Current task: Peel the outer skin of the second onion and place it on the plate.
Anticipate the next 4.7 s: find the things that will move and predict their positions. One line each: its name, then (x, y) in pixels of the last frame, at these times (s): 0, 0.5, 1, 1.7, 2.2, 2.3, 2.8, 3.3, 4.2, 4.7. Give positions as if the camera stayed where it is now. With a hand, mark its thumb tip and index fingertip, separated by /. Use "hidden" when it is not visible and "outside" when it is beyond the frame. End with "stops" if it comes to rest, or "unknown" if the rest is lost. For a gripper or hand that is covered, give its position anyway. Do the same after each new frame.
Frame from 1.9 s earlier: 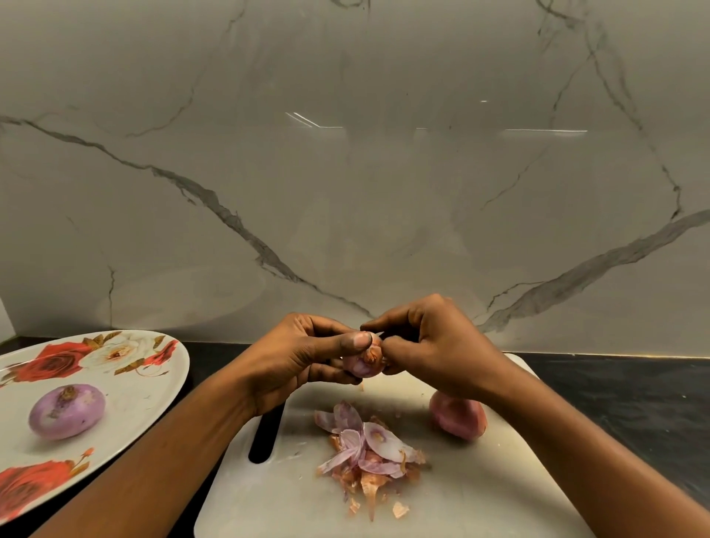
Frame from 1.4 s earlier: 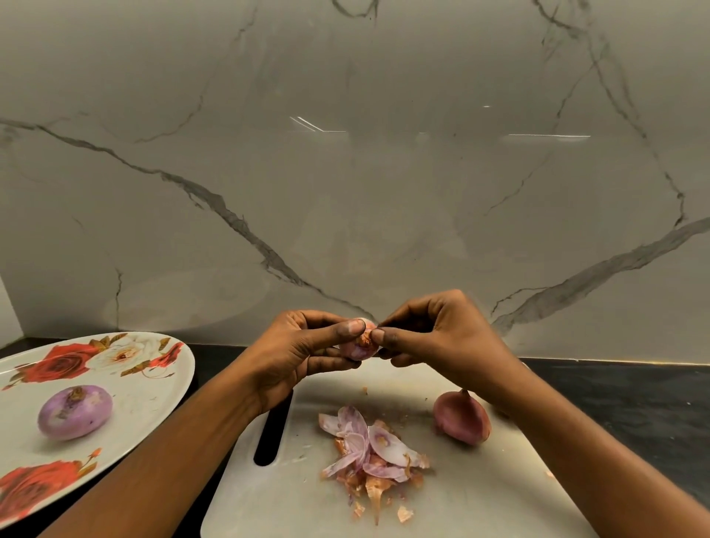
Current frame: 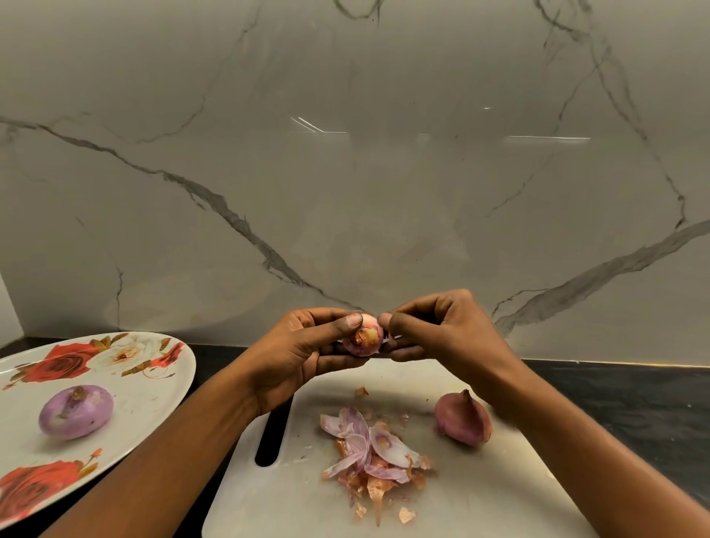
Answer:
left hand: (356, 322)/(371, 320) (357, 325)/(370, 322) (353, 315)/(371, 316) (361, 331)/(374, 323) (354, 334)/(372, 321) (361, 336)/(371, 320) (364, 350)/(378, 329) (359, 332)/(373, 320) stops
right hand: (389, 321)/(384, 324) (384, 333)/(381, 326) (393, 321)/(387, 322) (389, 332)/(381, 320) (394, 322)/(386, 317) (387, 328)/(382, 316) (379, 342)/(371, 329) (383, 335)/(373, 314) (398, 321)/(387, 308) (388, 335)/(381, 315)

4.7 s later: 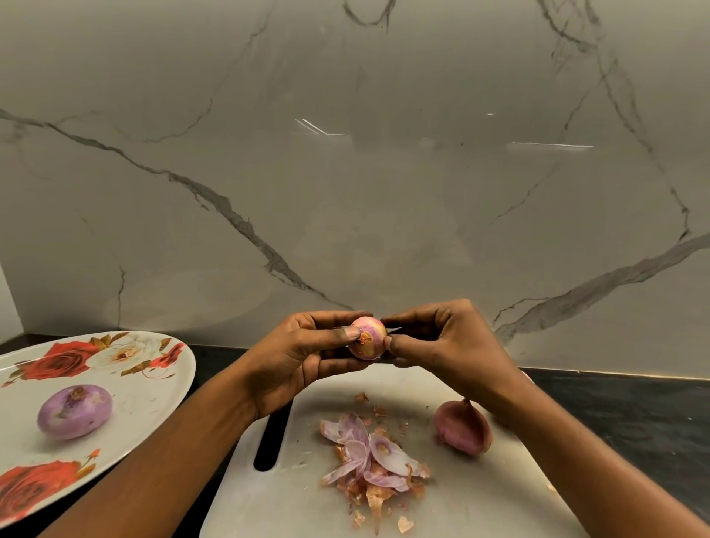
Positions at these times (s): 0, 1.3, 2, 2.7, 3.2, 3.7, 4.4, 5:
right hand: (389, 341)/(382, 321) (384, 337)/(381, 315) (387, 336)/(382, 333) (383, 340)/(380, 326) (382, 342)/(381, 324) (388, 339)/(387, 337) stops

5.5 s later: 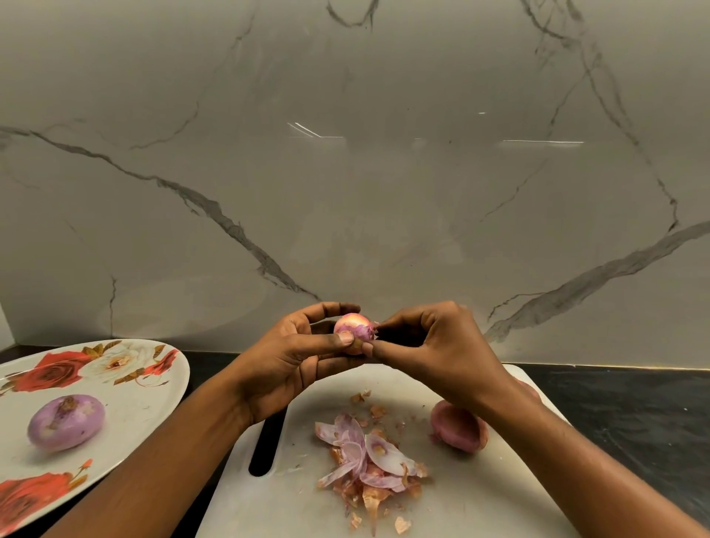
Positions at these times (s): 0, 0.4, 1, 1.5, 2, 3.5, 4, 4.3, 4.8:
right hand: (370, 345)/(372, 332) (379, 341)/(377, 335) (377, 343)/(375, 332) (375, 343)/(376, 337) (397, 328)/(393, 332) (385, 339)/(381, 337) (382, 336)/(378, 331) (390, 335)/(383, 337) (385, 336)/(381, 338)

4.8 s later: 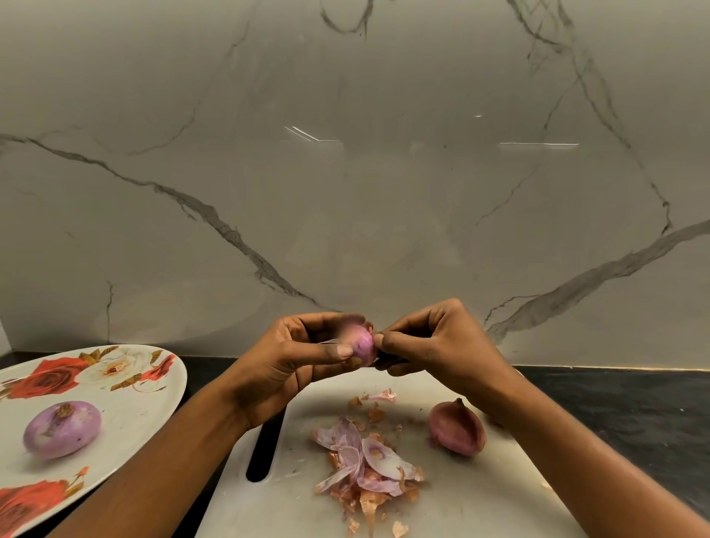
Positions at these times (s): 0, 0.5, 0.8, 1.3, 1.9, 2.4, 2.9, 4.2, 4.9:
small red onion: (357, 344) (358, 344) (358, 344) (354, 339) (353, 346) (346, 333) (348, 342) (350, 342) (356, 344)
left hand: (347, 356)/(361, 325) (348, 354)/(362, 324) (345, 354)/(362, 323) (343, 347)/(359, 318) (352, 355)/(359, 325) (340, 319)/(353, 313) (345, 325)/(350, 333) (346, 324)/(350, 327) (352, 335)/(348, 328)
right hand: (382, 340)/(378, 342) (381, 342)/(377, 339) (382, 339)/(377, 339) (374, 340)/(371, 332) (376, 339)/(377, 343) (385, 353)/(381, 345) (368, 351)/(363, 332) (376, 339)/(368, 326) (370, 346)/(376, 348)

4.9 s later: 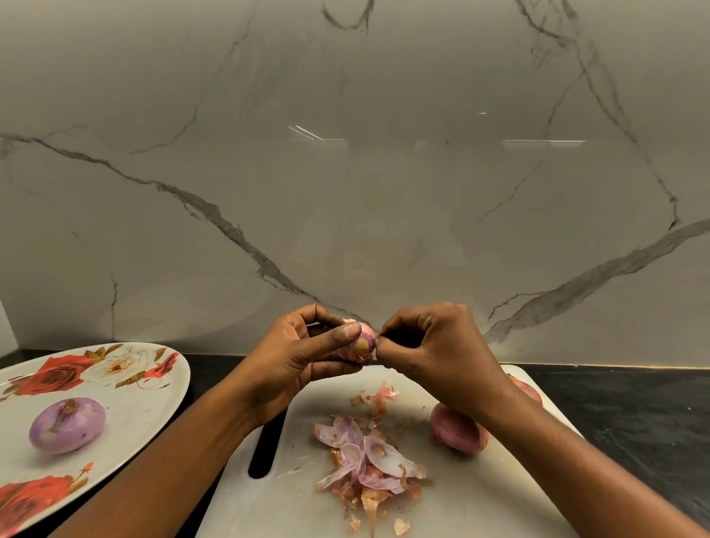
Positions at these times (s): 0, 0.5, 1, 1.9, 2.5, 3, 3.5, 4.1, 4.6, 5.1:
small red onion: (357, 342) (357, 338) (360, 350) (354, 338) (358, 349) (360, 359) (358, 351) (356, 329) (371, 327) (358, 342)
left hand: (353, 332)/(349, 326) (348, 325)/(352, 320) (354, 340)/(358, 332) (344, 327)/(358, 317) (347, 347)/(358, 309) (355, 362)/(354, 311) (348, 354)/(352, 308) (342, 315)/(361, 312) (363, 320)/(374, 313) (346, 340)/(361, 326)
right hand: (372, 343)/(378, 346) (395, 344)/(384, 332) (374, 347)/(371, 340) (383, 333)/(380, 328) (383, 332)/(378, 336) (383, 338)/(374, 329) (381, 332)/(372, 329) (369, 344)/(369, 319) (386, 326)/(381, 317) (387, 338)/(375, 328)

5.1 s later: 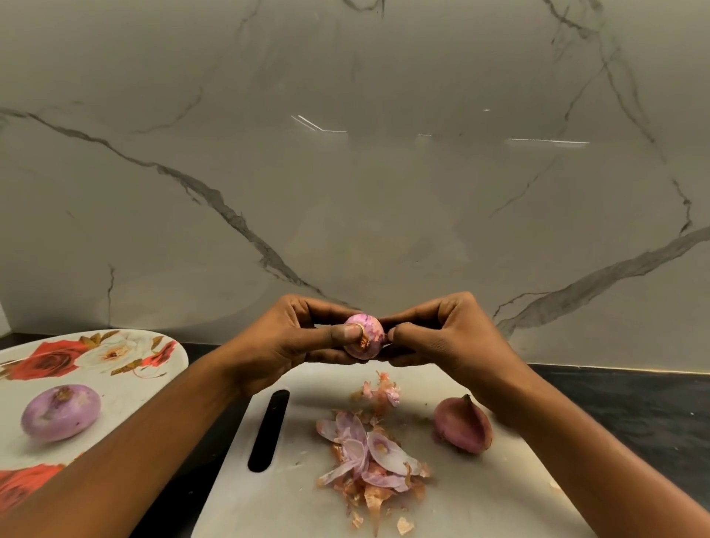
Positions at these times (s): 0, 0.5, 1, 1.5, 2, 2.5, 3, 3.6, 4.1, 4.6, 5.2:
small red onion: (363, 336) (360, 330) (362, 339) (360, 332) (353, 322) (361, 333) (353, 320) (364, 330) (367, 330) (369, 335) (364, 323)
left hand: (352, 334)/(367, 320) (353, 326)/(364, 315) (357, 335)/(370, 322) (356, 331)/(367, 313) (344, 319)/(362, 304) (354, 333)/(365, 316) (341, 317)/(364, 302) (351, 319)/(365, 310) (350, 324)/(365, 311) (351, 331)/(365, 313) (352, 325)/(358, 305)
right hand: (393, 334)/(381, 323) (385, 329)/(377, 312) (388, 333)/(384, 322) (400, 316)/(398, 320) (396, 342)/(393, 340) (391, 334)/(386, 325) (400, 329)/(402, 331) (383, 337)/(378, 331) (389, 339)/(382, 328) (387, 339)/(381, 331) (385, 336)/(386, 333)

